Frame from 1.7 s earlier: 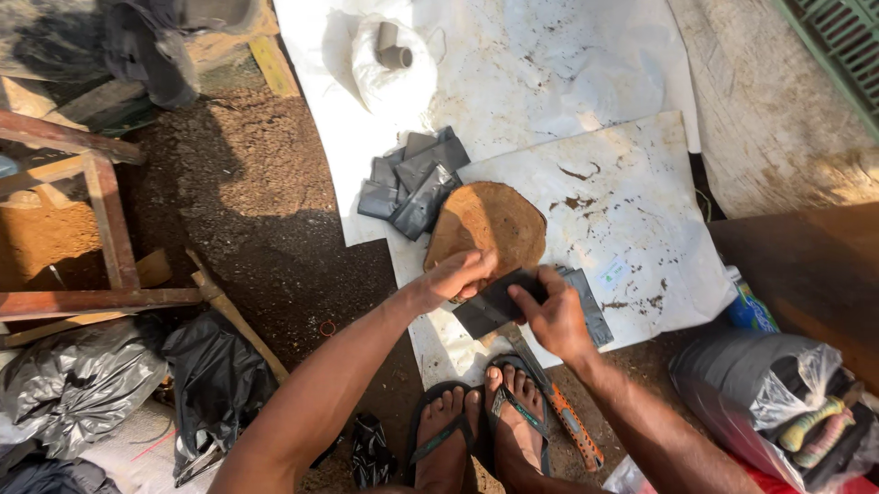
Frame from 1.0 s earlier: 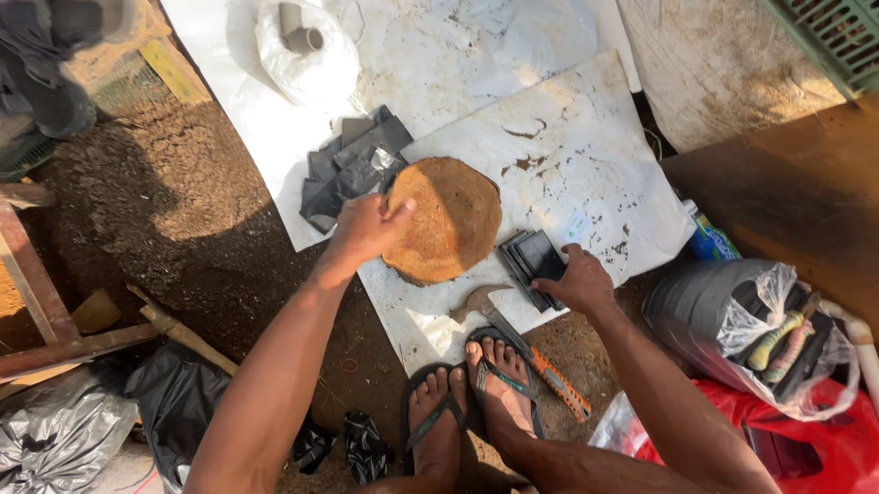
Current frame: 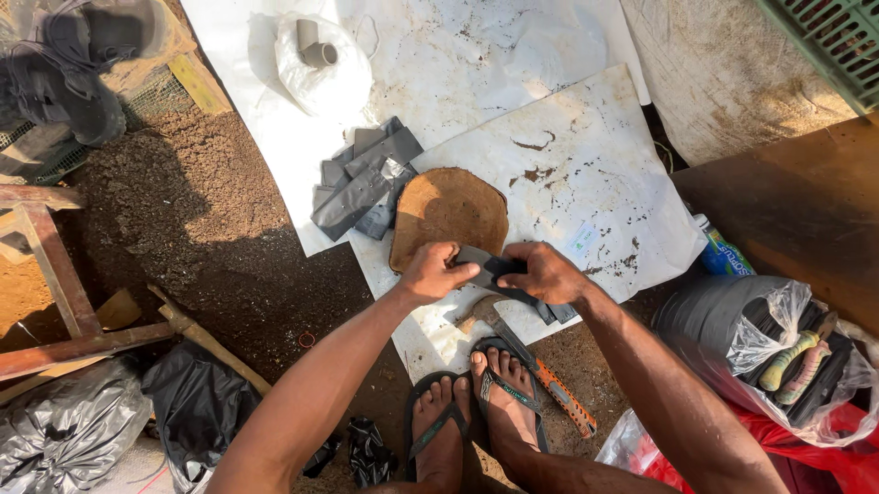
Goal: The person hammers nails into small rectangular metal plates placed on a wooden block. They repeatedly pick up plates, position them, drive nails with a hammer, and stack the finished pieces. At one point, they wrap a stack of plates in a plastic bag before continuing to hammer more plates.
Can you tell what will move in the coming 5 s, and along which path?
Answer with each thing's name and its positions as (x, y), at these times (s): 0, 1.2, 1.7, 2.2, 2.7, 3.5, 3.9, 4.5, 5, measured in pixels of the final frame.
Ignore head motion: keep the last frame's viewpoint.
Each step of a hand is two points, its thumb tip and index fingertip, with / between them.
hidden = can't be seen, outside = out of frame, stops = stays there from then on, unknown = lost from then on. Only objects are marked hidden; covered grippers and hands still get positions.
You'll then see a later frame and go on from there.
claw hammer with orange handle: (537, 368) (537, 368) (537, 368) (537, 368) (537, 368) (562, 273) (545, 267) (561, 275) (551, 356)
folded black plastic piece: (492, 270) (459, 236) (463, 231) (462, 232) (457, 235) (451, 238) (450, 240) (447, 241) (427, 227)
small metal nail: hidden (456, 211) (466, 209) (471, 212) (483, 225) hidden hidden hidden hidden
left hand: (476, 268)/(464, 264) (465, 218)/(466, 211) (475, 216)/(475, 210) (480, 215)/(475, 211) (482, 231)/(483, 228) (471, 238)/(481, 229) (469, 239)/(483, 228) (471, 236)/(478, 230) (417, 199)/(428, 202)
right hand: (503, 281)/(507, 276) (505, 258)/(500, 232) (509, 264)/(501, 236) (511, 265)/(500, 235) (514, 312)/(522, 300) (553, 279)/(558, 285) (536, 265)/(547, 267) (547, 281)/(557, 283) (521, 345)/(530, 360)

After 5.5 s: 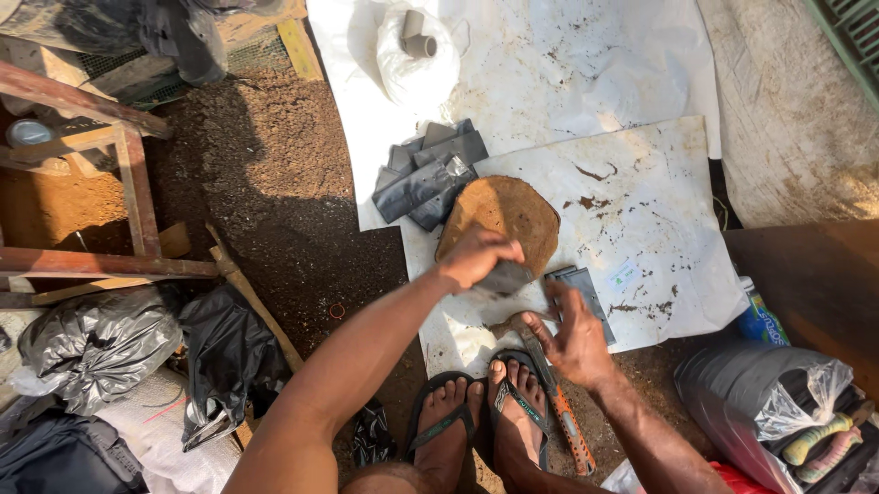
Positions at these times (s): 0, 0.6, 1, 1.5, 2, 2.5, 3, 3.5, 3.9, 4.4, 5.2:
folded black plastic piece: (503, 277) (496, 306) (484, 259) (422, 174) stops
folded black plastic piece: (584, 305) (584, 305) (584, 305) (593, 299) (560, 286) (525, 248) (522, 243) (522, 237) (519, 236) stops
small metal nail: hidden (487, 225) hidden hidden hidden hidden hidden (514, 204) (531, 210) (540, 225) (546, 222)
left hand: (517, 246)/(520, 256) (485, 242)/(488, 253) (473, 247)/(466, 226) (499, 218)/(490, 236) (535, 290)/(536, 241) (499, 251)/(495, 234) (496, 240)/(490, 230) (522, 218)/(523, 208) (541, 220)/(542, 215) (538, 218)/(538, 212) (545, 229)/(545, 219)
right hand: (526, 323)/(545, 305) (532, 293)/(524, 298) (575, 277)/(565, 272) (586, 326)/(625, 304) (586, 298)/(584, 290) (559, 260)/(564, 247) (566, 245)/(565, 247) (538, 315)/(544, 318) (539, 329)/(546, 331) (543, 339)/(548, 345) (543, 371)/(561, 361)

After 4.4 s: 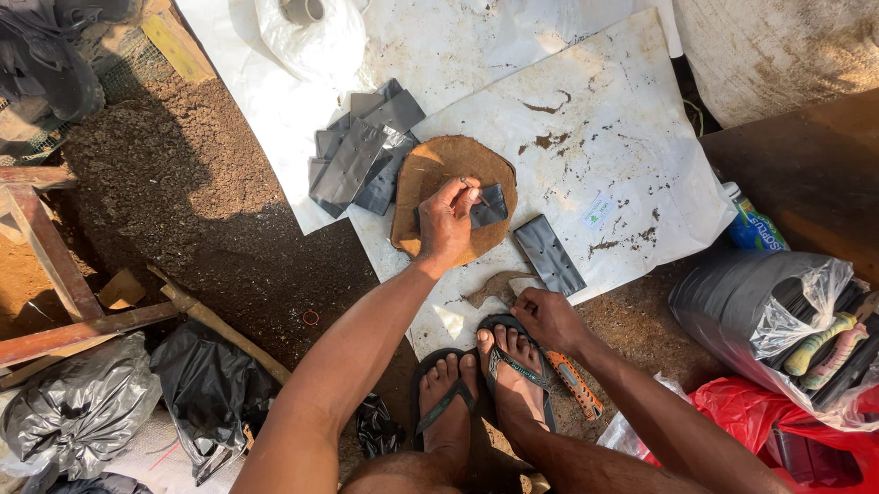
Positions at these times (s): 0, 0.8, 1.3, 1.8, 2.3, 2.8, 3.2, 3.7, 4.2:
claw hammer with orange handle: (547, 347) (542, 342) (545, 344) (551, 351) (585, 251) (571, 256) (570, 274) (543, 361) (540, 383)
folded black plastic piece: (464, 211) (453, 215) (456, 217) (454, 216) (448, 220) (443, 224) (443, 226) (416, 220) (459, 295)
small metal nail: (482, 198) (485, 195) (483, 194) (489, 197) (488, 201) (487, 203) (488, 215) (490, 229) (492, 244)
left hand: (477, 192)/(477, 184) (486, 202)/(483, 192) (484, 199)/(480, 196) (484, 209)/(490, 200) (478, 216)/(490, 201) (475, 216)/(487, 203) (471, 203)/(479, 200) (419, 183)/(431, 181) (494, 251)/(498, 257)
right hand: (514, 311)/(521, 315) (523, 339)/(540, 325) (524, 340)/(539, 330) (533, 341)/(537, 340) (571, 257)/(586, 264) (558, 259)/(570, 257) (562, 276)/(571, 282) (519, 342)/(528, 362) (486, 299)/(494, 278)

